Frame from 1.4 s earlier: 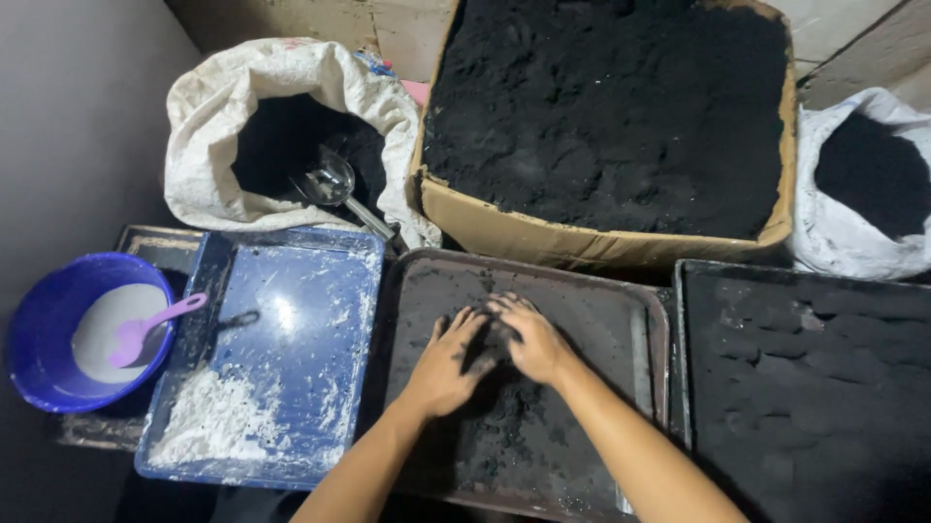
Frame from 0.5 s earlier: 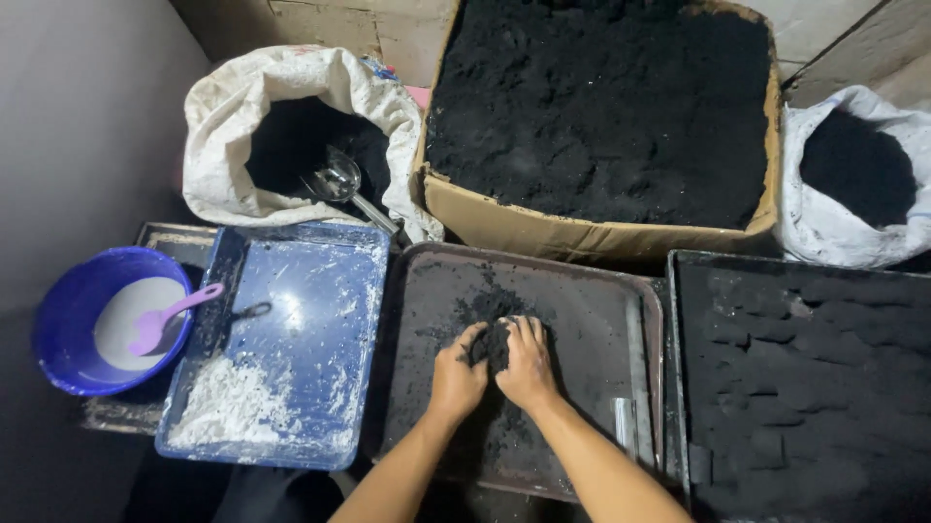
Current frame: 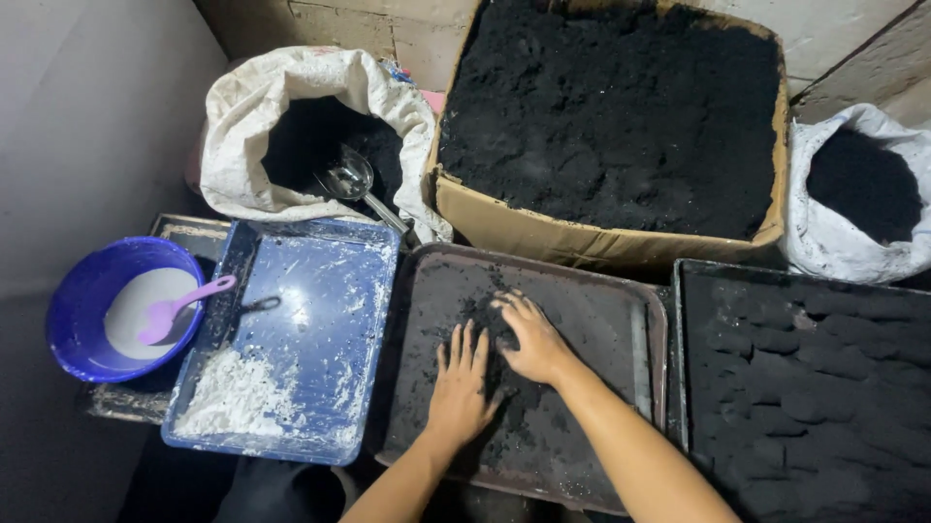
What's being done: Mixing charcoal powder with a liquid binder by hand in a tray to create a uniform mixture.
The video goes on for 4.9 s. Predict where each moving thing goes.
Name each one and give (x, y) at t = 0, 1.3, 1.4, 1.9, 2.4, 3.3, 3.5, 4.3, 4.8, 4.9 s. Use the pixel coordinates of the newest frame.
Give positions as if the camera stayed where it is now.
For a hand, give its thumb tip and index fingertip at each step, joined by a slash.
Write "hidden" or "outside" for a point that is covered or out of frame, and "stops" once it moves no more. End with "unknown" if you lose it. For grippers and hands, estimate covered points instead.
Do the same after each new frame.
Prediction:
damp black charcoal mixture: (495, 340) (497, 345) (499, 343) (505, 350) (508, 376) (510, 364) (505, 364) (506, 340) (503, 355) (504, 354)
left hand: (505, 388)/(485, 332) (503, 402)/(472, 326) (513, 397)/(470, 317) (493, 375)/(504, 325) (499, 415)/(506, 348) (498, 410)/(492, 333) (503, 435)/(481, 345) (495, 348)/(502, 326) (477, 450)/(489, 359) (495, 433)/(496, 344)
right hand: (499, 343)/(490, 302) (516, 359)/(534, 311) (523, 344)/(548, 306) (512, 345)/(517, 326) (524, 398)/(522, 344) (534, 386)/(524, 332) (529, 380)/(557, 337) (518, 339)/(511, 319) (520, 429)/(527, 361) (516, 407)/(524, 348)

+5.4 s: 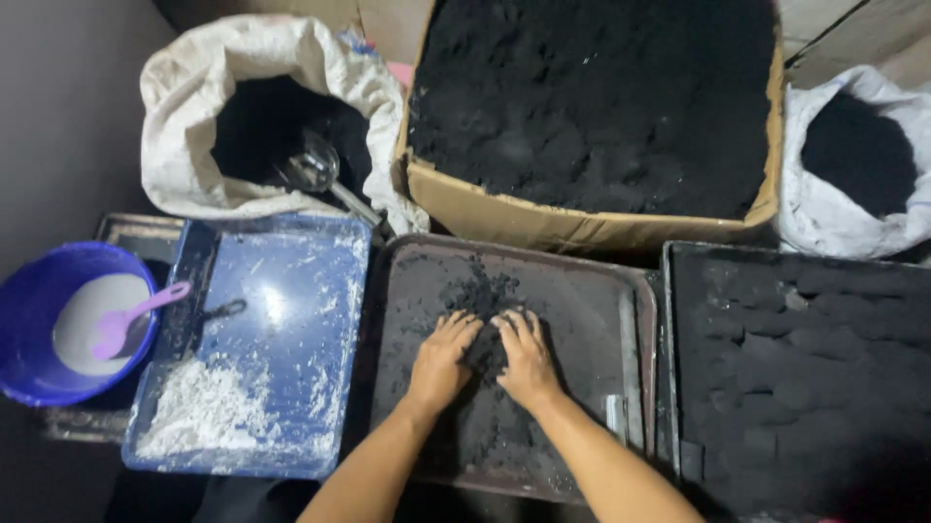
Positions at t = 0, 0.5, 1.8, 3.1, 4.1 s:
damp black charcoal mixture: (487, 340) (483, 326) (468, 333) (479, 345) (479, 333)
left hand: (459, 358)/(480, 319) (448, 344)/(474, 303) (453, 373)/(450, 301) (465, 361)/(475, 318) (483, 371)/(475, 312)
right hand: (507, 365)/(493, 318) (512, 343)/(504, 309) (488, 350)/(465, 331) (494, 360)/(486, 324) (482, 337)/(482, 306)

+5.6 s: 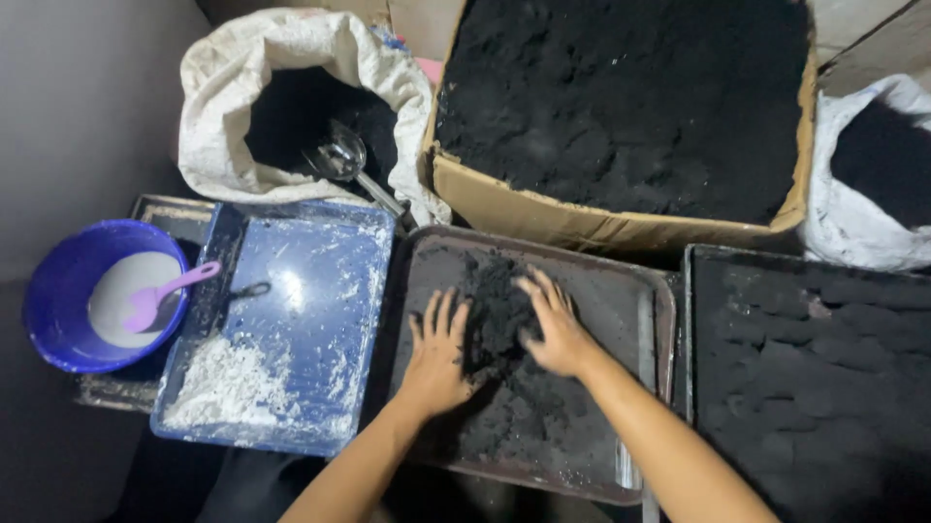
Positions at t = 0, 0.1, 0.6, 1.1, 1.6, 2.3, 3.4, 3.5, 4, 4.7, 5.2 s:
damp black charcoal mixture: (495, 320) (490, 328) (497, 337) (504, 336) (501, 326) (488, 326) (498, 338) (499, 344) (496, 331) (498, 335) (497, 326)
left hand: (489, 379)/(470, 306) (499, 383)/(458, 305) (481, 363)/(436, 315) (486, 343)/(445, 291) (490, 303)/(490, 279) (493, 352)/(478, 290) (488, 421)/(482, 326) (499, 405)/(494, 311) (483, 346)/(493, 314) (485, 370)/(489, 312) (493, 353)/(487, 313)
right hand: (518, 334)/(515, 282) (507, 316)/(505, 271) (540, 339)/(545, 307) (555, 331)/(563, 301) (523, 319)/(517, 285) (498, 316)/(494, 281) (512, 404)/(519, 344) (510, 390)/(508, 328) (517, 336)/(499, 312) (494, 351)/(511, 308) (503, 348)/(509, 313)

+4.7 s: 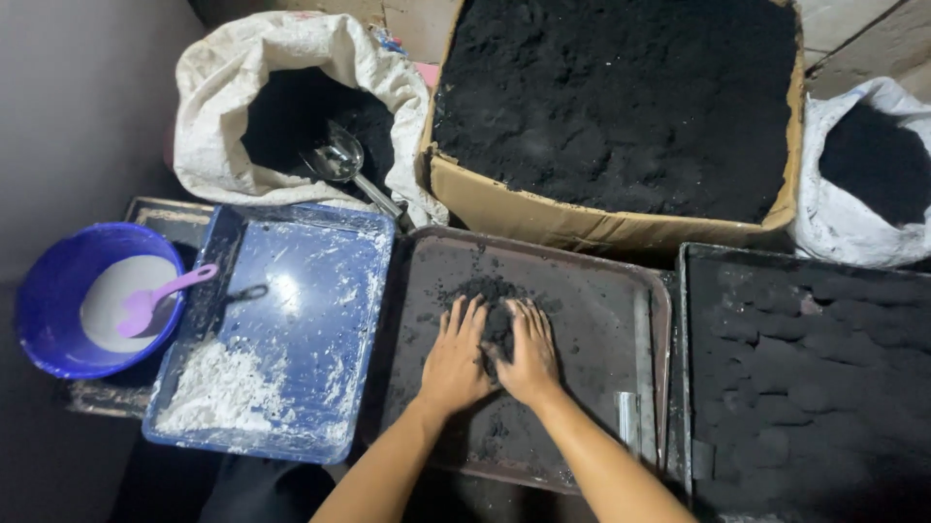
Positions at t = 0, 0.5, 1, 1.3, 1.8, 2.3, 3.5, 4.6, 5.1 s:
damp black charcoal mixture: (496, 328) (494, 321) (490, 331) (482, 328) (475, 319) (477, 317) (478, 304) (485, 331) (480, 324)
left hand: (484, 364)/(488, 305) (491, 346)/(485, 307) (471, 402)/(472, 321) (510, 392)/(469, 312) (495, 342)/(471, 304) (460, 342)/(465, 311) (446, 329)/(462, 300) (480, 382)/(469, 313) (469, 380)/(465, 311)
right hand: (492, 345)/(509, 302) (501, 342)/(506, 307) (505, 381)/(515, 313) (481, 379)/(490, 301) (484, 329)/(488, 301) (504, 353)/(480, 304) (486, 322)/(484, 297) (485, 345)/(486, 316) (485, 337)/(483, 293)

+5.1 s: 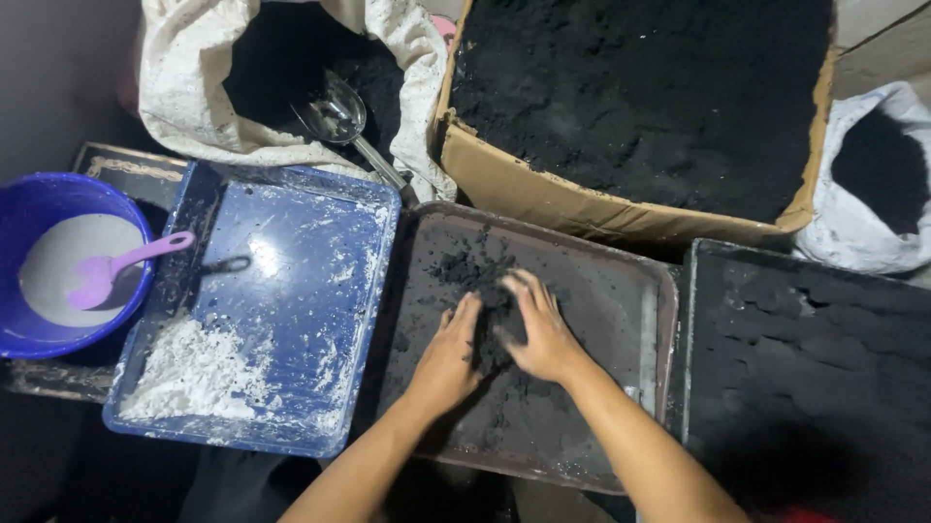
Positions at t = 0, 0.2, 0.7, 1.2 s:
left hand: (476, 374)/(478, 302) (480, 380)/(495, 301) (471, 345)/(489, 309) (482, 359)/(489, 303)
right hand: (497, 331)/(499, 284) (497, 367)/(506, 306) (520, 344)/(508, 300) (496, 332)/(512, 288)

